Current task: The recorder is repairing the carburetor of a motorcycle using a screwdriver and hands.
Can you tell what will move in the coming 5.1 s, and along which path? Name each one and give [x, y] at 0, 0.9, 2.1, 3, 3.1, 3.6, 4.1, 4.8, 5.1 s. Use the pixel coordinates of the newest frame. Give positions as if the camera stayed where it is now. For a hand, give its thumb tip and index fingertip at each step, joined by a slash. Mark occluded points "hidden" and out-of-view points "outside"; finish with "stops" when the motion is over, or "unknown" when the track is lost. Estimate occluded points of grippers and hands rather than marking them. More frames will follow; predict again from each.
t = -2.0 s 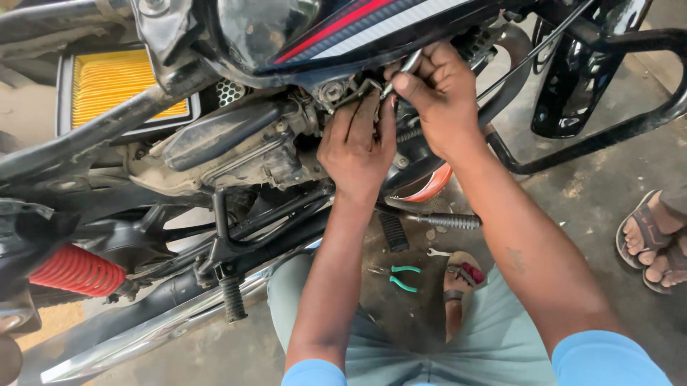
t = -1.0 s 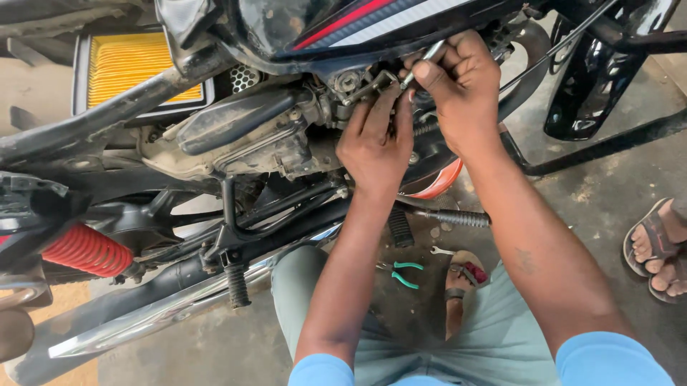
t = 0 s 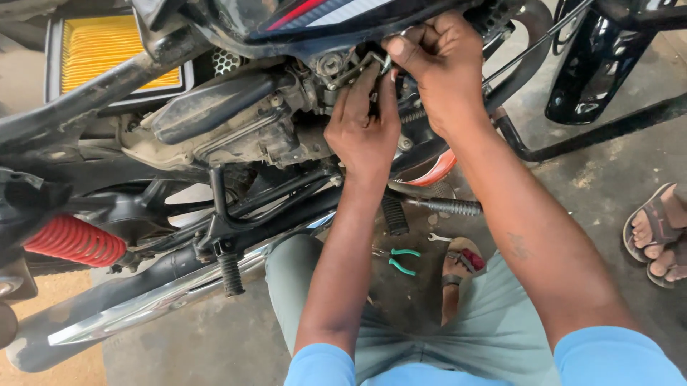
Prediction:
throttle cable with curved silver metal end: [389, 59] [379, 55] [343, 76] [347, 76] [347, 79] [347, 82] [342, 81] [340, 80] [335, 73]
left hand: [386, 73]/[370, 61] [364, 84]/[356, 70] [327, 143]/[331, 129] [340, 115]/[343, 107] [339, 115]/[340, 108] [339, 116]/[332, 119] [338, 116]/[329, 117] [341, 116]/[340, 108] [327, 114]/[318, 94]
right hand: [390, 43]/[405, 36] [388, 37]/[393, 49] [349, 151]/[336, 138] [342, 115]/[342, 106] [344, 116]/[344, 106] [341, 114]/[346, 108] [344, 110]/[350, 105] [356, 78]/[360, 76] [344, 48]/[348, 60]

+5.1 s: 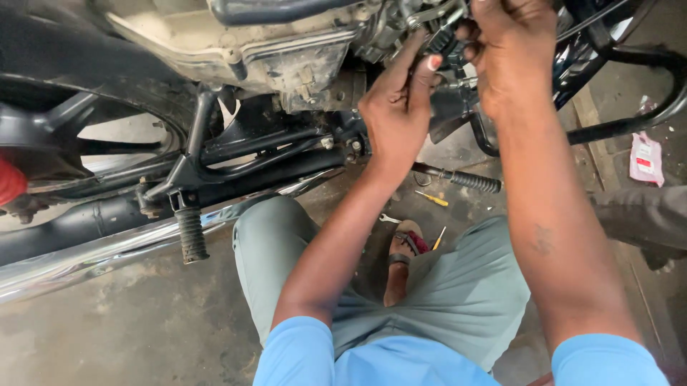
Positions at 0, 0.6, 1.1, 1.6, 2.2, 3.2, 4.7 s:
throttle cable with curved silver metal end: [454, 17] [473, 12] [499, 6] [534, 25] [508, 58] [488, 54] [463, 27]
left hand: [434, 60]/[427, 36] [458, 32]/[454, 16] [493, 29]/[486, 1] [520, 68]/[512, 60] [428, 88]/[422, 80] [415, 72]/[397, 74] [419, 51]/[416, 40]
right hand: outside/[478, 5] outside/[486, 11] outside [535, 3]/[523, 24] [470, 81]/[470, 70] [426, 90]/[430, 72] [466, 35]/[483, 29]

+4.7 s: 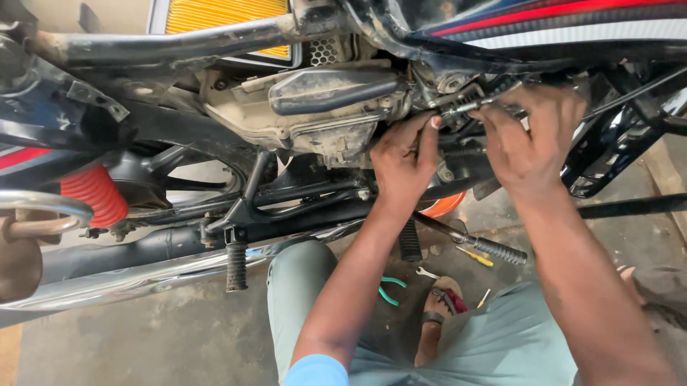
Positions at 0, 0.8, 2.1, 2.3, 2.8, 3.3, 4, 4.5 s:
throttle cable with curved silver metal end: [472, 105] [508, 111] [497, 101] [495, 102] [499, 102] [487, 96] [482, 108] [479, 108]
left hand: [434, 121]/[431, 112] [475, 128]/[470, 110] [479, 115]/[480, 101] [481, 115]/[480, 101] [475, 115]/[480, 103] [441, 134]/[437, 129] [483, 124]/[479, 104] [479, 124]/[477, 96]
right hand: [476, 111]/[487, 109] [539, 99]/[530, 100] [517, 89]/[515, 85] [513, 83]/[515, 82] [513, 87]/[517, 77] [512, 88]/[509, 82] [493, 103]/[489, 118] [493, 100]/[491, 110]

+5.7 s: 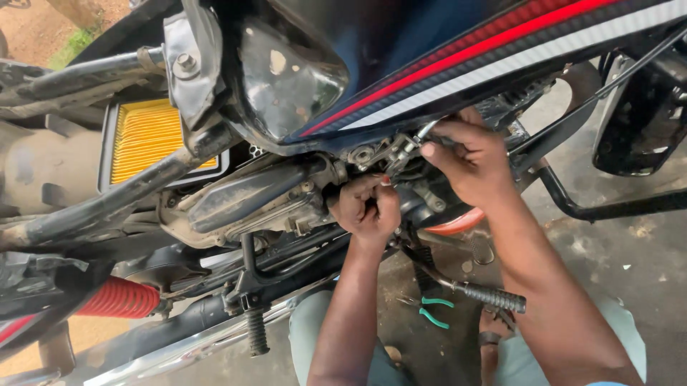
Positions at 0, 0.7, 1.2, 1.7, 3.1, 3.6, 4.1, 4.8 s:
throttle cable with curved silver metal end: [423, 131] [422, 137] [422, 124] [417, 141] [423, 129] [410, 146] [409, 149] [417, 140]
left hand: [381, 178]/[377, 178] [383, 181]/[381, 180] [388, 169]/[381, 164] [412, 157]/[405, 150] [410, 153]/[402, 149] [413, 158]/[401, 153] [422, 171]/[408, 168] [418, 153]/[396, 143]
right hand: [416, 154]/[420, 131] [416, 158]/[423, 140] [419, 150]/[426, 129] [426, 127]/[420, 143] [455, 139]/[432, 136] [423, 134]/[425, 141] [424, 137]/[424, 143] [434, 129]/[436, 137]

